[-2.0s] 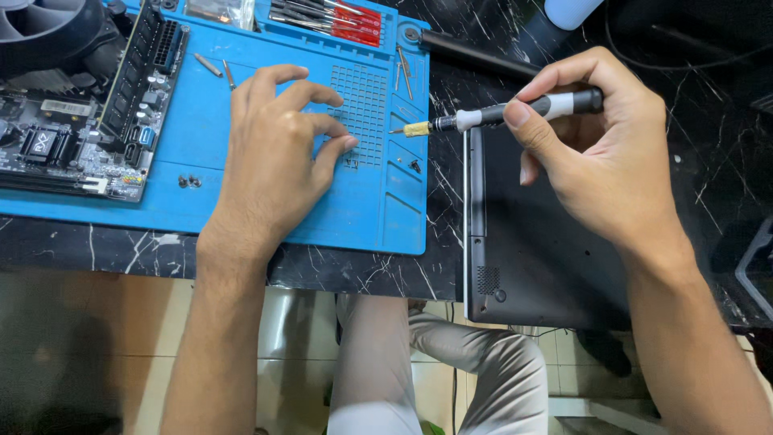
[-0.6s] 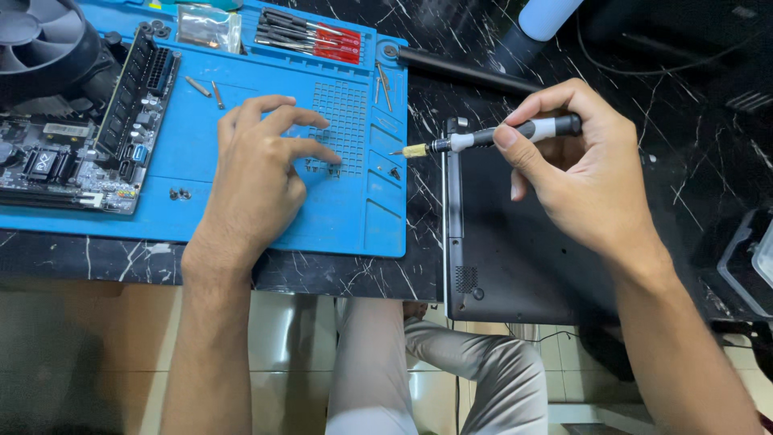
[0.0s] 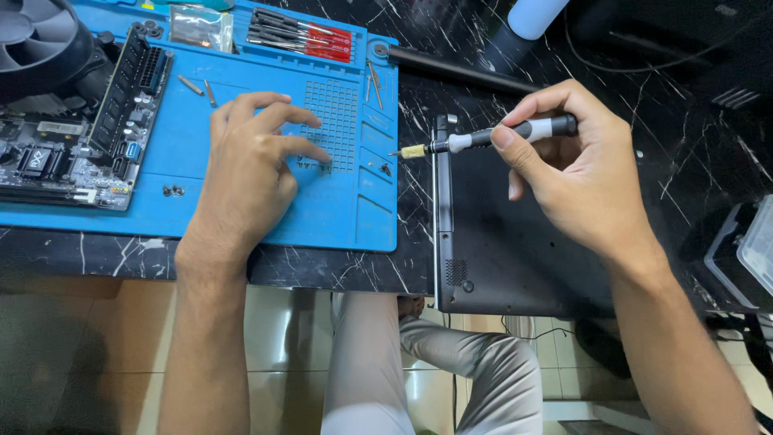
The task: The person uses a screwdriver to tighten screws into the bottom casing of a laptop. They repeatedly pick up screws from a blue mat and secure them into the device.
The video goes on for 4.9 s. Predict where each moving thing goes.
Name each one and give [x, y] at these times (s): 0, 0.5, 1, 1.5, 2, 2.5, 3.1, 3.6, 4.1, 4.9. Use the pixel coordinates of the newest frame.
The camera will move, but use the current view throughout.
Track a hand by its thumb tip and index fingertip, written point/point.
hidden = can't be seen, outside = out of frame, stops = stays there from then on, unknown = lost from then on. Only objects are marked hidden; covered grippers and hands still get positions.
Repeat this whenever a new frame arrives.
black and white precision screwdriver: [483, 139] [487, 138] [488, 140] [491, 143] [501, 145] [731, 181] outside outside [759, 225] outside
left hand: [278, 171]/[328, 168] [276, 168]/[320, 166] [277, 173]/[331, 173] [280, 167]/[330, 171] [318, 169]/[329, 180] [469, 159]/[472, 153] [651, 300]/[654, 246] [656, 271]/[651, 221] [645, 216]/[669, 187] [658, 219]/[693, 199]
right hand: [494, 140]/[514, 133] [497, 141]/[518, 134] [498, 144]/[518, 136] [502, 147]/[522, 141] [513, 149]/[532, 144] [752, 181]/outside outside outside outside [749, 212]/[760, 206]

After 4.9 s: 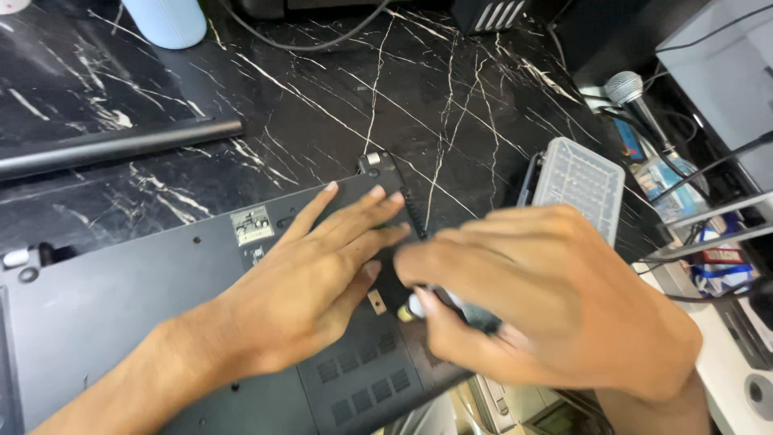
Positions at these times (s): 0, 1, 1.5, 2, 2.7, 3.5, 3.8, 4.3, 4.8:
black and white precision screwdriver: [449, 304] [429, 303] [426, 321] [443, 324] [424, 317] [437, 293] [412, 298] [422, 318] [421, 307]
left hand: [371, 285]/[413, 231] [455, 323]/[419, 330] [441, 320]/[404, 348] [437, 329]/[455, 314] [445, 317]/[441, 308] [456, 311]/[434, 306] [430, 308]/[402, 325] [406, 349]/[440, 344] [440, 321]/[417, 307]
right hand: [415, 290]/[420, 281] [401, 321]/[433, 306] [423, 319]/[427, 303] [431, 303]/[463, 303] [422, 275]/[428, 242] [452, 255]/[434, 195] [436, 278]/[420, 219] [436, 294]/[428, 246] [446, 279]/[449, 253]

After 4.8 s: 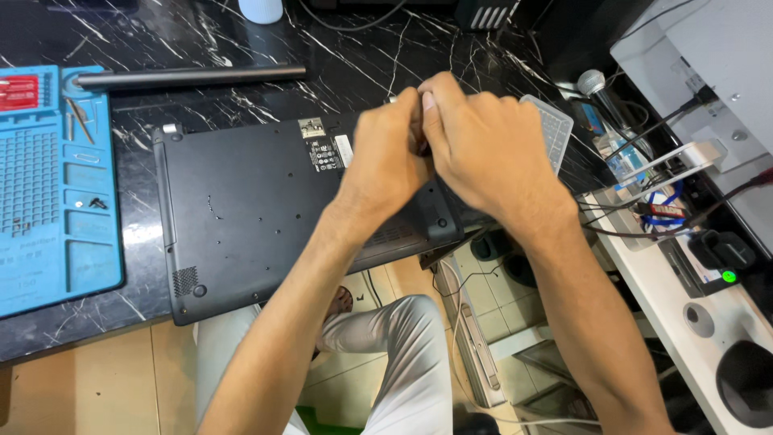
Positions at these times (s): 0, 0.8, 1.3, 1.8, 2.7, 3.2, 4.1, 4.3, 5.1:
black and white precision screwdriver: [424, 143] [431, 145] [422, 144] [447, 144] [451, 145] [318, 117] [10, 142] [32, 140] [53, 144]
left hand: [435, 164]/[421, 143] [422, 172]/[434, 166] [420, 161]/[416, 152] [399, 211]/[402, 179] [397, 202]/[414, 189] [279, 186]/[285, 176] outside outside outside/[8, 215]
right hand: [437, 109]/[441, 108] [433, 109]/[425, 88] [440, 110]/[432, 96] [444, 154]/[434, 113] [456, 146]/[452, 128] [330, 117]/[331, 91] [22, 144]/[34, 127] [47, 141]/[56, 125] [65, 145]/[72, 128]

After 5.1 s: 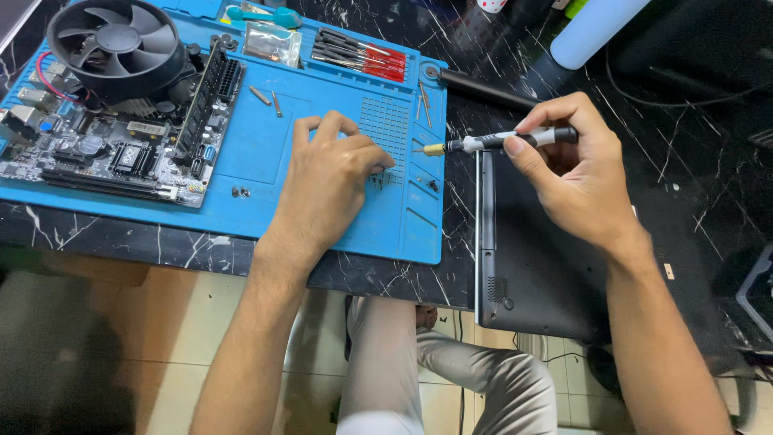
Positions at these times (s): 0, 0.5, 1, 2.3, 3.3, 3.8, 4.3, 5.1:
black and white precision screwdriver: [498, 141] [514, 146] outside outside outside outside outside outside
left hand: [361, 169]/[391, 171] [349, 176]/[398, 155] [628, 260]/[660, 241] [721, 304]/[765, 298] outside outside outside outside
right hand: [510, 147]/[528, 137] [526, 152]/[545, 144] outside outside outside outside outside outside

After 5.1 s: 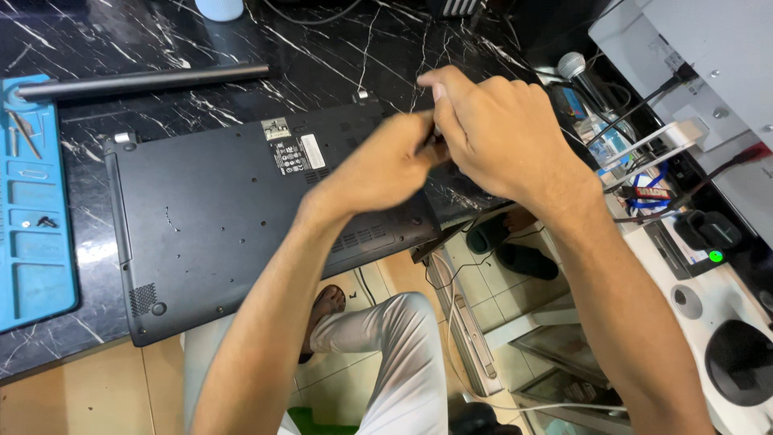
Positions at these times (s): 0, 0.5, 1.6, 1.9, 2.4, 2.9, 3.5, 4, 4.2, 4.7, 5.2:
black and white precision screwdriver: [432, 135] [428, 124] [426, 137] [430, 133] [434, 142] [443, 138] [487, 116] [465, 154] [462, 154] [468, 143] [331, 136]
left hand: [450, 164]/[450, 172] [449, 158]/[427, 156] [439, 146]/[439, 141] [444, 165]/[421, 152] [437, 159]/[447, 143] [414, 204]/[416, 166] [379, 178]/[396, 162] [400, 230]/[391, 181] [404, 230]/[389, 181] [405, 228]/[389, 183] [248, 197]/[249, 194]
right hand: [443, 103]/[432, 83] [442, 107]/[433, 87] [437, 105]/[429, 76] [445, 101]/[436, 76] [450, 104]/[444, 97] [422, 141]/[441, 116] [487, 91]/[517, 98] [461, 144]/[483, 147] [452, 147]/[474, 152] [463, 132]/[487, 137] [327, 111]/[359, 121]

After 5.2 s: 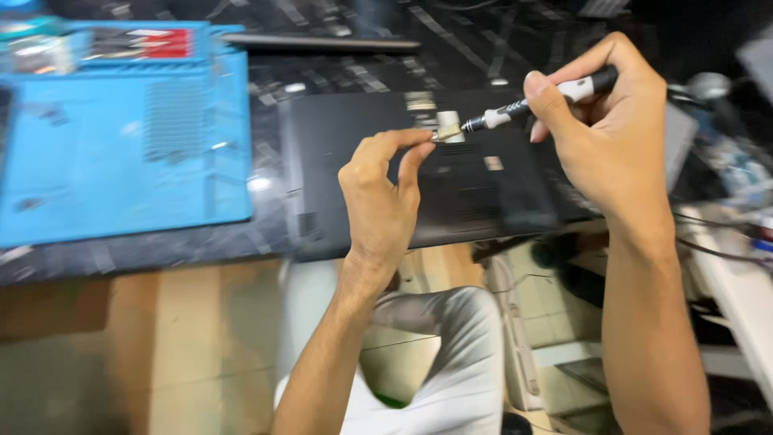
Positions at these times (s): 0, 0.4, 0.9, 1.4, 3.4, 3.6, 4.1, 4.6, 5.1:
black and white precision screwdriver: [525, 105] [266, 102] [260, 98] [277, 97] [526, 226] [528, 225] [544, 225] [540, 165] [469, 95]
left hand: [426, 149]/[429, 147] [169, 154]/[163, 154] [182, 150]/[169, 153] [179, 154]/[170, 157] [312, 194]/[302, 203] [299, 204]/[289, 214] [288, 207]/[279, 218] [406, 257]/[423, 233] [356, 121]/[364, 100]
right hand: [530, 81]/[560, 95] [263, 80]/[293, 87] [256, 72]/[284, 78] [271, 72]/[301, 75] [555, 233]/[568, 241] [556, 235]/[572, 241] [578, 234]/[591, 242] [564, 170]/[584, 177] [476, 96]/[489, 78]

